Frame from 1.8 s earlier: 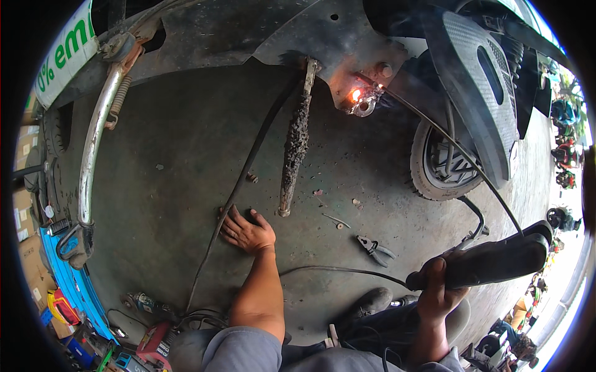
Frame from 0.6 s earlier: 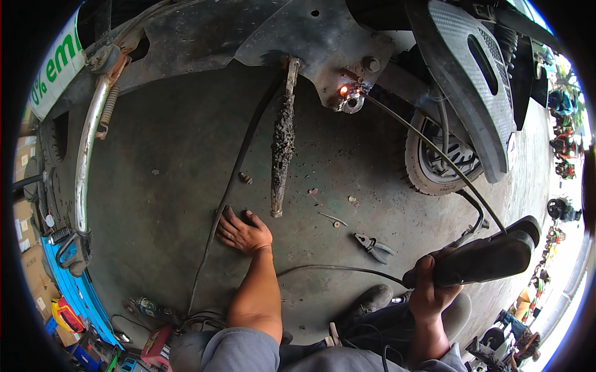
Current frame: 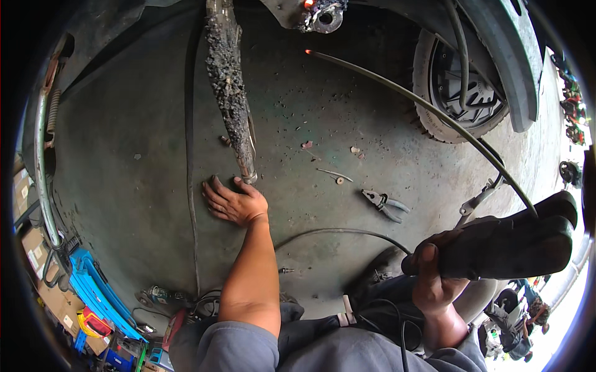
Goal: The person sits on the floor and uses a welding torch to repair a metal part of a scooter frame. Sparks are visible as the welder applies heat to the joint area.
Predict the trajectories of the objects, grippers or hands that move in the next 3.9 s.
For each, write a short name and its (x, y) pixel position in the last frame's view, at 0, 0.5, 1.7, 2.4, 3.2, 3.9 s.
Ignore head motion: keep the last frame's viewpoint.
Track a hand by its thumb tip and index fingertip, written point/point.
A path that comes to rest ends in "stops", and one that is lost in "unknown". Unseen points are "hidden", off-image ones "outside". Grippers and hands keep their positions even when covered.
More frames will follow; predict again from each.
black welding electrode holder with rod: (494, 248) (500, 250) (498, 246) (446, 230) (450, 223) (451, 223)
right hand: (426, 248)/(437, 240) (429, 244)/(438, 235) (423, 239)/(437, 231) (398, 240)/(396, 243) (386, 236)/(389, 237) (384, 234)/(387, 237)

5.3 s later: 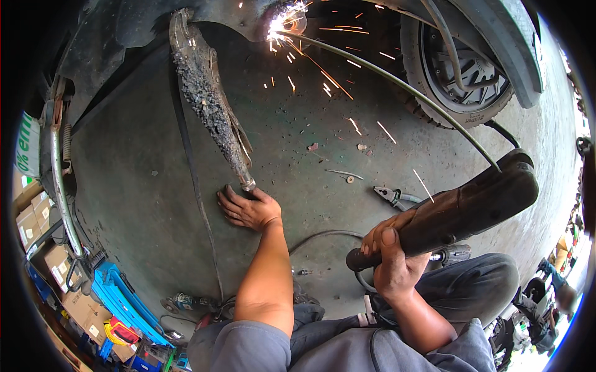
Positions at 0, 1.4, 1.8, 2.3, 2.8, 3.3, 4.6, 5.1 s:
black welding electrode holder with rod: (453, 217) (453, 216) (453, 216) (451, 213) (450, 213) (453, 214) (446, 209) (427, 196)
right hand: (385, 229)/(388, 231) (383, 232)/(388, 232) (384, 231)/(387, 233) (382, 228)/(384, 232) (380, 227)/(384, 229) (385, 228)/(392, 230) (381, 225)/(382, 228) (416, 219)/(404, 223)

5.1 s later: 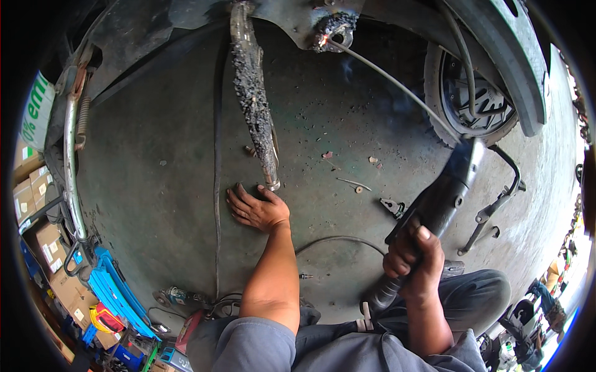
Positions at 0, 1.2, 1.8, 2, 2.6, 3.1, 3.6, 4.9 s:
black welding electrode holder with rod: (436, 209) (470, 228) (470, 229) (469, 231) (433, 204) (372, 192) (356, 195) (331, 176)
right hand: (425, 230)/(412, 233) (412, 227)/(416, 232) (409, 229)/(413, 236) (408, 232)/(411, 239) (420, 208)/(413, 222) (376, 195)/(368, 207) (361, 195)/(353, 204) (338, 173)/(325, 178)

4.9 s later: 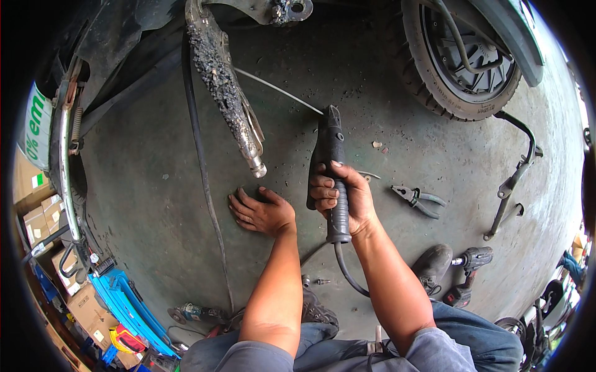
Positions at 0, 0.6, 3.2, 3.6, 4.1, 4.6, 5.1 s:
black welding electrode holder with rod: (331, 165) (398, 173) (443, 173) (443, 174) (440, 173) (426, 164) (429, 165)
right hand: (337, 160)/(324, 167) (392, 183)/(386, 183) (388, 195)/(397, 174) (392, 195)/(396, 177) (387, 195)/(393, 176) (398, 186)/(392, 172) (398, 187)/(391, 181)

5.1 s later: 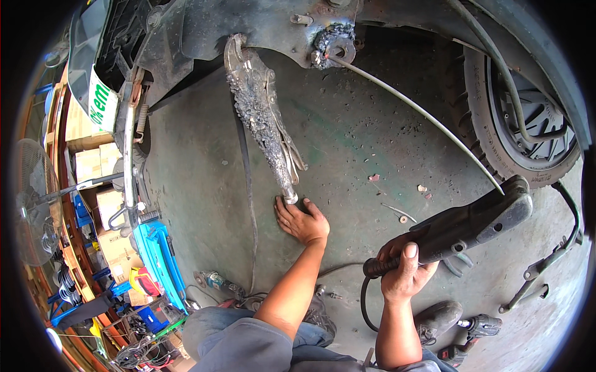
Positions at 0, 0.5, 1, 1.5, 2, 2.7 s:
black welding electrode holder with rod: (453, 232) (451, 229) (449, 264) (451, 225) stops
right hand: (411, 245)/(413, 235) (412, 242)/(411, 234) (392, 253)/(410, 239) (426, 234)/(421, 222) (418, 234)/(412, 218) (413, 235)/(413, 225)

